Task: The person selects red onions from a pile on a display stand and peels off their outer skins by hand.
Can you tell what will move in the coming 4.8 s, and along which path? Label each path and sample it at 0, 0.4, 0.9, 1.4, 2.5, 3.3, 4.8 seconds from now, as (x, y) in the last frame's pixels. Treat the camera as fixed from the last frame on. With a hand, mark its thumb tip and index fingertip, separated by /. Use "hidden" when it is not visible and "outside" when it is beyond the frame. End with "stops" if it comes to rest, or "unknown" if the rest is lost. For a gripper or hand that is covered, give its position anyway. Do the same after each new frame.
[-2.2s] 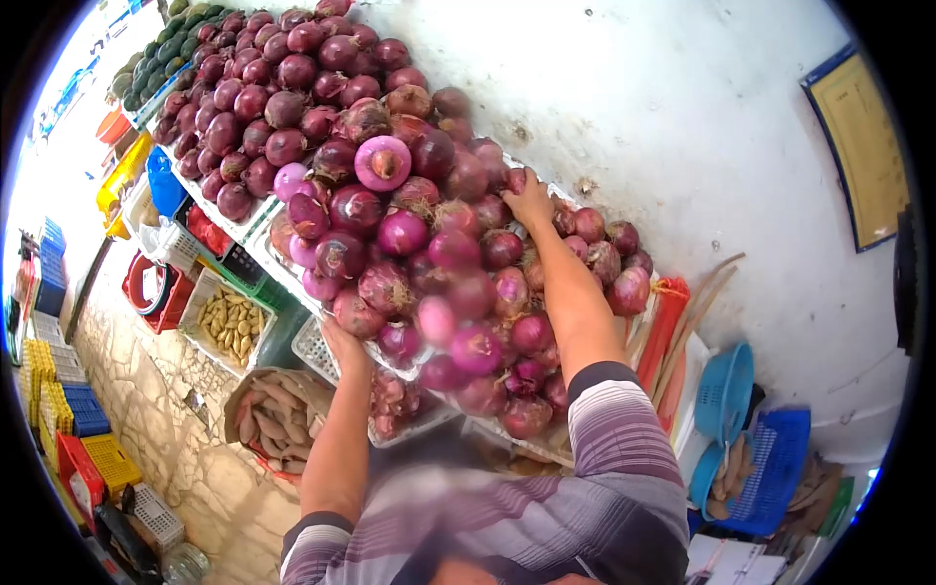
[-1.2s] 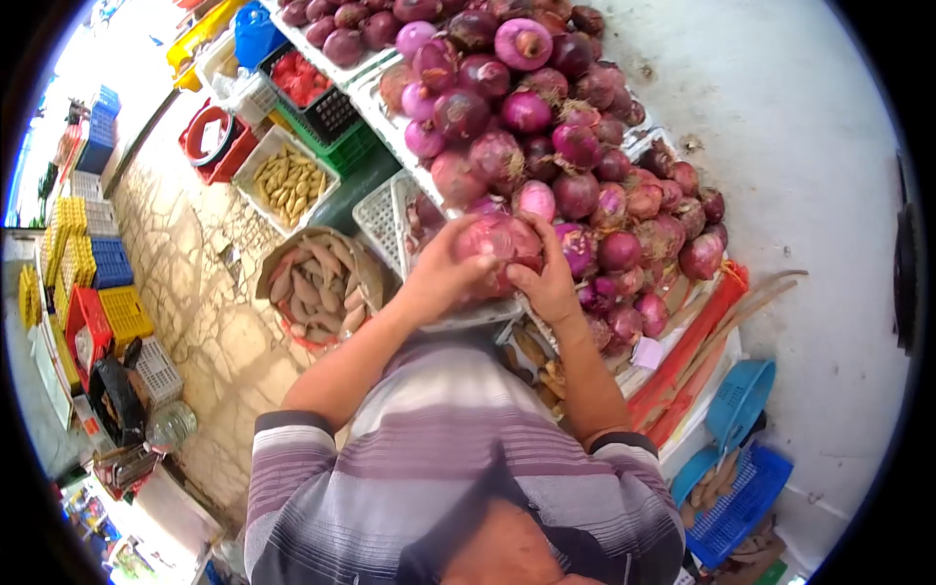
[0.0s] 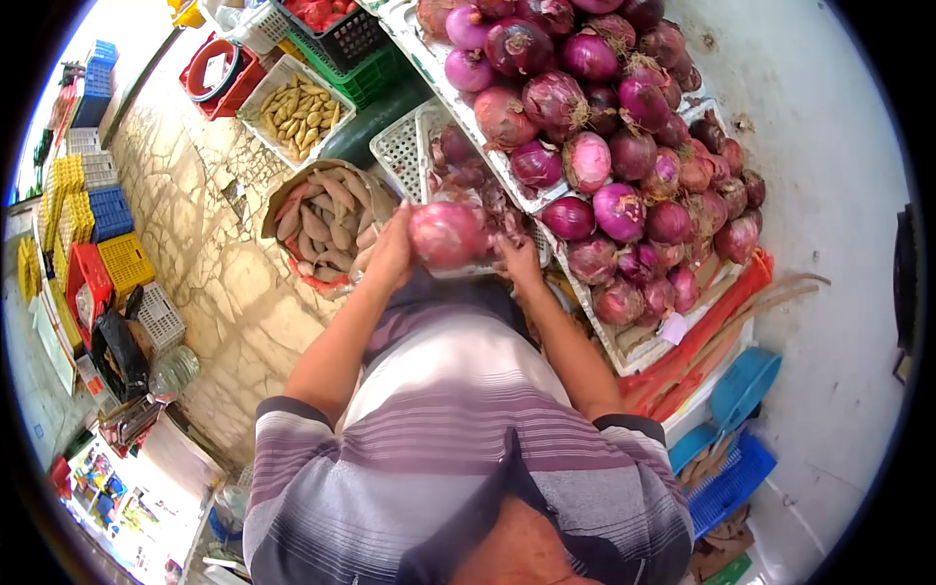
large pinkish-red onion: (448, 235) (454, 237) (582, 234) (715, 42) (678, 7) stops
small dark red onion: hidden hidden hidden hidden (730, 88) (669, 92) (669, 92)
left hand: (404, 204)/(427, 208) (415, 207)/(434, 220) (473, 190)/(474, 205) (467, 151)/(473, 151) (465, 133)/(465, 129) stops
right hand: (503, 239)/(506, 239) (493, 242)/(495, 228) (609, 252)/(599, 209) (744, 78)/(734, 68) (737, 83)/(725, 72) (669, 99)/(679, 93) (749, 133)/(733, 115)

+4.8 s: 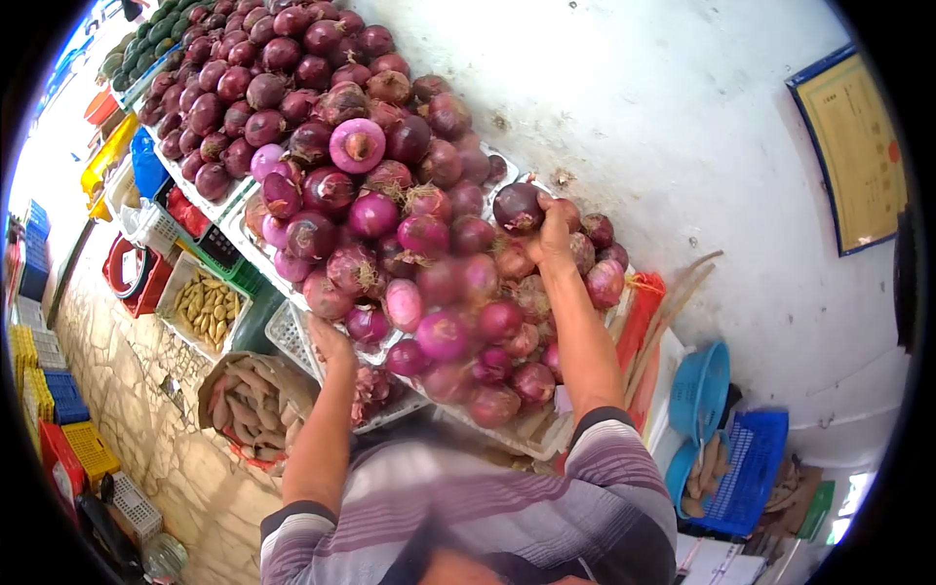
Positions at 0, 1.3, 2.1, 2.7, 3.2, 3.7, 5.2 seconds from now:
dark purple onion: (518, 206) (468, 136) stops
red onion with loose papery skin: hidden (510, 238) (366, 403) (352, 414) (355, 413) (371, 410) (344, 405)
left hand: (310, 315)/(315, 308) (311, 314)/(312, 306) (364, 413)/(350, 369) (329, 386)/(340, 397) (327, 390)/(338, 399) (346, 392)/(345, 392) (328, 393)/(327, 383)
right hand: (542, 194)/(523, 187) (501, 248)/(520, 228) (388, 372)/(355, 392) (353, 391)/(354, 382) (368, 385)/(357, 383) (383, 386)/(372, 385) (347, 393)/(350, 379)

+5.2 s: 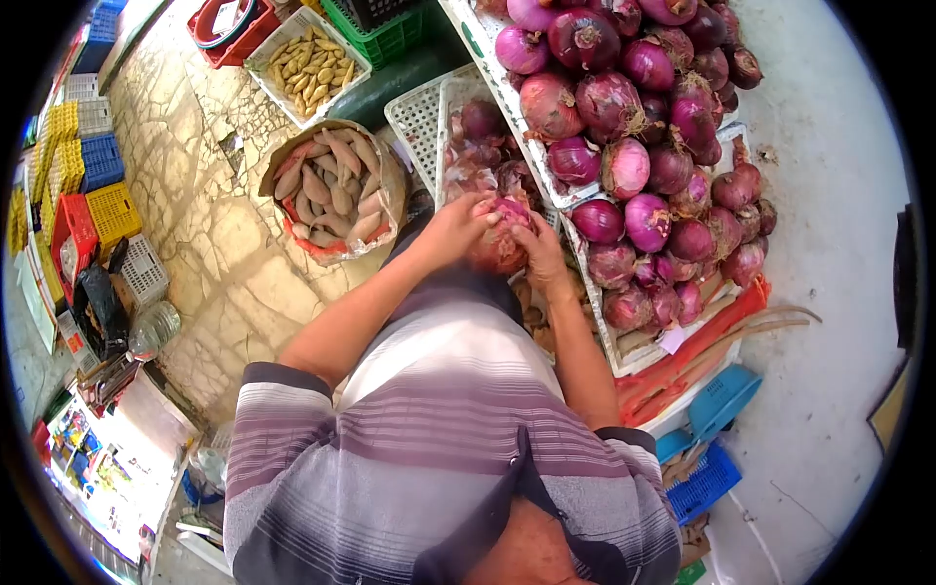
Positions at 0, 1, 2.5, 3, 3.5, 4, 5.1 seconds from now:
red onion with loose papery skin: (500, 235) (501, 259) (504, 245) (499, 240) (484, 175) hidden hidden
left hand: (496, 216)/(491, 201) (489, 200)/(490, 206) (495, 217)/(492, 220) (481, 203)/(490, 207) (469, 189)/(469, 184) (478, 176)/(486, 182) (505, 189)/(505, 191)
right hand: (514, 225)/(512, 206) (509, 261)/(515, 234) (523, 234)/(521, 220) (523, 232)/(521, 220) (518, 218)/(522, 213) (502, 264)/(511, 219) (765, 144)/(760, 140)

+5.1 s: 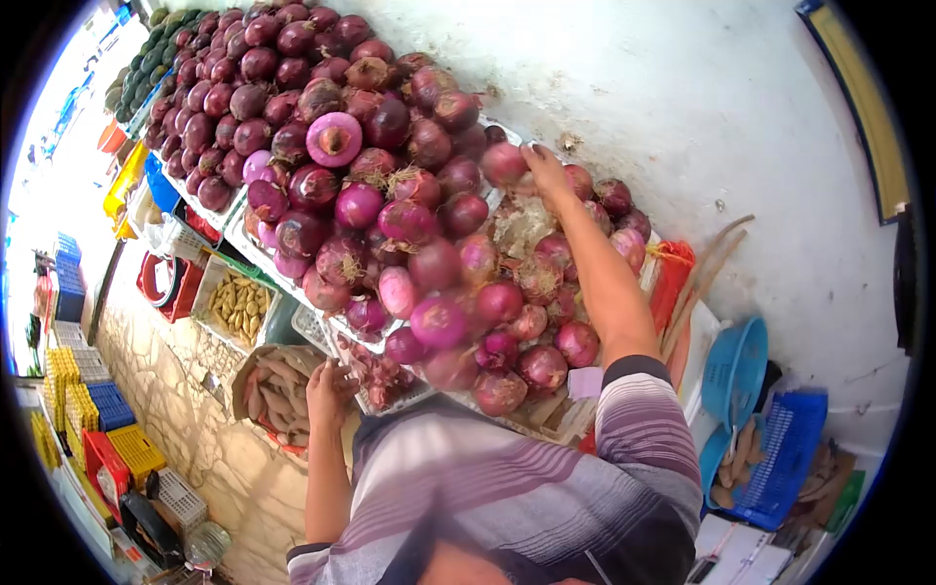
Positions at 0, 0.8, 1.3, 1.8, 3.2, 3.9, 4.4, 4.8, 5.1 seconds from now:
orange-red onion: (575, 183) (549, 181) (539, 179) (496, 162) (450, 166) stops
large crimson onion with dusty root end: hidden hidden hidden (597, 221) (497, 266) (438, 289) (415, 307) (383, 324) (372, 329)
left hand: (326, 363)/(337, 361) (321, 358)/(332, 355) (328, 351)/(337, 348) (334, 353)/(344, 352) (498, 299)/(452, 239) (373, 287)/(392, 265) (379, 352)/(349, 304) (340, 351)/(340, 310) (329, 353)/(323, 306)
right hand: (520, 149)/(531, 144) (547, 192)/(552, 166) (533, 183)/(544, 165) (497, 168)/(514, 145) (505, 273)/(509, 246) (457, 284)/(446, 262) (439, 292)/(405, 286) (355, 357)/(379, 302) (357, 362)/(366, 317)

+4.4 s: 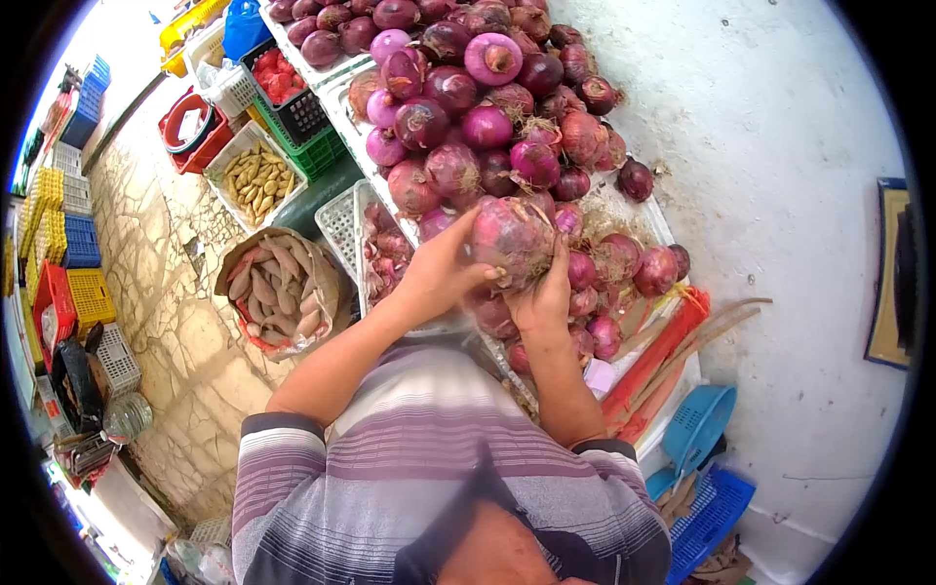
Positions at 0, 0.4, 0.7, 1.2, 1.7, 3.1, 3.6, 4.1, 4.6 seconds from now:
large crimson onion with dusty root end: (510, 243) (482, 245) (466, 245) (455, 243) (435, 243) (398, 255) (391, 265) (375, 286) (379, 284)
left hand: (495, 267)/(476, 209) (462, 250)/(457, 212) (450, 248)/(439, 201) (423, 235)/(434, 196) (399, 232)/(412, 199) (363, 234)/(370, 238) (342, 233)/(370, 241) (345, 253)/(362, 247) (339, 253)/(359, 250)
right hand: (562, 237)/(526, 219) (484, 262)/(516, 220) (462, 269)/(497, 228) (444, 265)/(478, 223) (415, 272)/(447, 221) (372, 278)/(382, 238) (362, 274)/(374, 241) (362, 280)/(364, 258) (388, 260)/(392, 263)

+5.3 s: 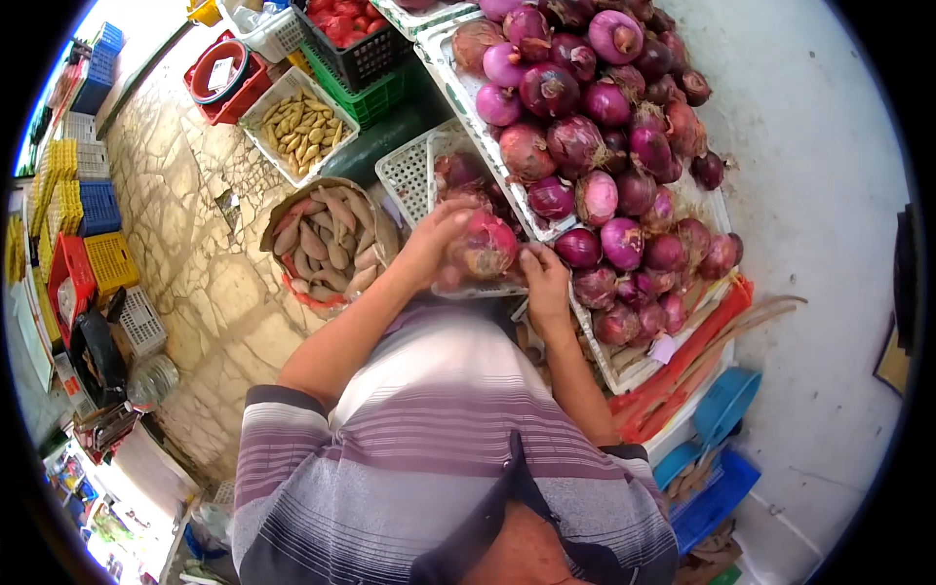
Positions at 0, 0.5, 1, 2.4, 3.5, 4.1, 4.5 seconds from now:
large crimson onion with dusty root end: (484, 246) (501, 242) (509, 244) (502, 251) (518, 245) stops
left hand: (464, 217)/(474, 207) (496, 256)/(500, 211) (489, 238)/(482, 226) (487, 227)/(490, 217) (481, 231)/(488, 221) (499, 235)/(505, 211) (490, 229)/(499, 211)
right hand: (522, 253)/(518, 247) (525, 241)/(512, 217) (523, 240)/(526, 225) (515, 245)/(520, 231) (534, 263)/(544, 230) (505, 269)/(549, 226) (494, 271)/(546, 228)

